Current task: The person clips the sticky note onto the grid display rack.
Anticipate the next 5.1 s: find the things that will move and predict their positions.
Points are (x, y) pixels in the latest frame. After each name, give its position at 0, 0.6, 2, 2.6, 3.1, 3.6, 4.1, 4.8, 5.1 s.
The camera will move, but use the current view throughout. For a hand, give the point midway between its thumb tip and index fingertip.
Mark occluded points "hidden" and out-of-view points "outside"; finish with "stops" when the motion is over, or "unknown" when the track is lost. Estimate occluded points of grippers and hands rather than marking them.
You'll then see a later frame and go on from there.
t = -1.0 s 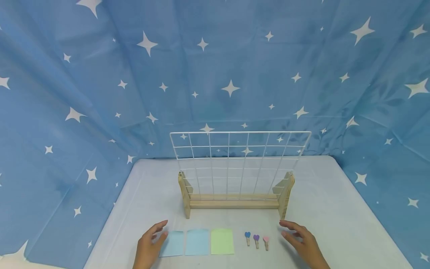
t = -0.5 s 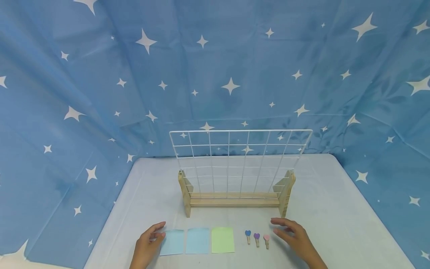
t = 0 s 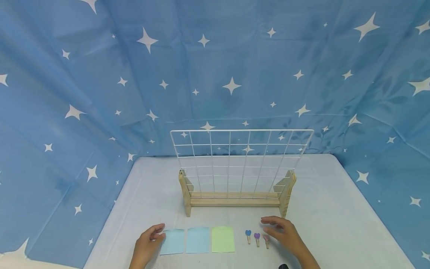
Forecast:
light blue sticky note: (173, 241) (172, 242) (170, 233) (171, 229) (173, 225) (177, 223) (177, 221) (187, 223) (191, 224)
blue heart clothespin: (249, 235) (249, 235) (251, 220) (251, 214) (252, 210) (253, 207) (253, 204) stops
left hand: (168, 231) (170, 234) (162, 226) (163, 222) (164, 218) (168, 215) (169, 212) (178, 214) (182, 214)
right hand: (266, 225) (250, 232) (254, 221) (254, 214) (255, 210) (256, 206) (256, 202) stops

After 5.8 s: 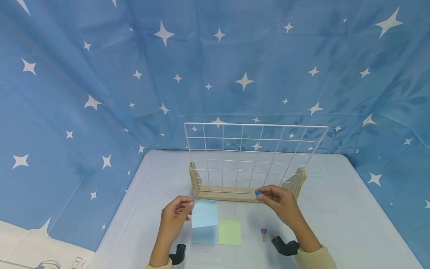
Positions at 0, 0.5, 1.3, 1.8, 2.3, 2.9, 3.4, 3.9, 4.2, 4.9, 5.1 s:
light blue sticky note: (205, 214) (209, 212) (210, 211) (210, 207) (210, 204) (209, 201) (209, 198) (210, 193) (211, 192) (211, 189) (211, 187)
blue heart clothespin: (257, 196) (256, 193) (255, 191) (251, 190) (250, 188) (246, 184) (245, 180) (244, 175) (244, 174) (240, 172) (240, 172)
left hand: (197, 203) (202, 202) (203, 199) (203, 196) (202, 194) (201, 190) (201, 187) (202, 182) (202, 181) (202, 178) (202, 177)
right hand: (261, 195) (260, 192) (258, 191) (255, 190) (253, 188) (250, 183) (249, 179) (250, 176) (249, 173) (245, 171) (245, 171)

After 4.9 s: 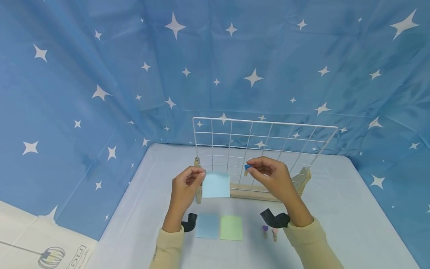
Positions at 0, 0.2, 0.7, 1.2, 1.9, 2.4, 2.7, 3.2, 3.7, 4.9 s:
light blue sticky note: (216, 185) (217, 183) (217, 181) (218, 177) (219, 172) (219, 169) (219, 168) (219, 164) (220, 161) (221, 154)
blue heart clothespin: (247, 169) (247, 169) (251, 163) (252, 160) (249, 158) (246, 156) (244, 154) (240, 153) (238, 151) (237, 144)
left hand: (208, 174) (208, 172) (209, 170) (211, 165) (211, 161) (212, 157) (212, 156) (212, 152) (212, 150) (212, 143)
right hand: (252, 168) (252, 168) (256, 162) (257, 159) (254, 157) (250, 154) (248, 152) (245, 150) (243, 149) (243, 141)

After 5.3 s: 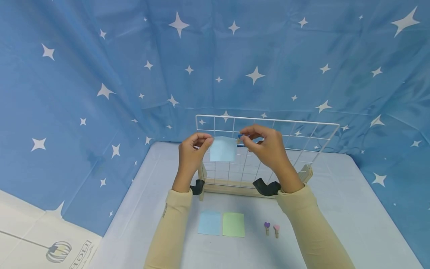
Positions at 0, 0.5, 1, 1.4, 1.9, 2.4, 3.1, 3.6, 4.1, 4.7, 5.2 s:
light blue sticky note: (224, 149) (223, 145) (223, 143) stops
blue heart clothespin: (239, 138) (237, 135) (234, 133) (228, 130) (224, 129) stops
left hand: (215, 138) (215, 135) (215, 133) (216, 132) (216, 132) (215, 131) (214, 134) (212, 140) (215, 149) (216, 158) (215, 164)
right hand: (245, 136) (244, 134) (240, 130) (234, 127) (227, 127) (230, 126) (236, 133) (240, 140) (245, 149) (252, 154) (259, 160)

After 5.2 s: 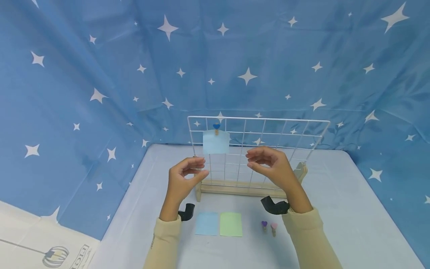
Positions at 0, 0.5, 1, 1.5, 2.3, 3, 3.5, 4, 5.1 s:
left hand: (208, 166) (208, 170) (210, 174) (211, 178) (212, 185) (212, 193) (209, 195) (208, 198) (207, 205)
right hand: (252, 161) (257, 165) (262, 170) (267, 175) (274, 184) (275, 190) (276, 193) (277, 197) (277, 205)

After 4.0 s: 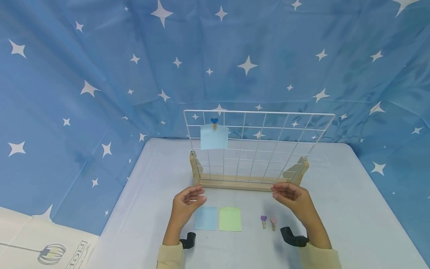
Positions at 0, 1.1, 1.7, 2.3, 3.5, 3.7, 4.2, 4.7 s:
left hand: (207, 194) (206, 201) (205, 203) (203, 205) (200, 210) (200, 211) (199, 211) (197, 208)
right hand: (277, 193) (277, 201) (277, 205) (274, 211) (269, 218) (268, 220) (269, 220) (274, 215)

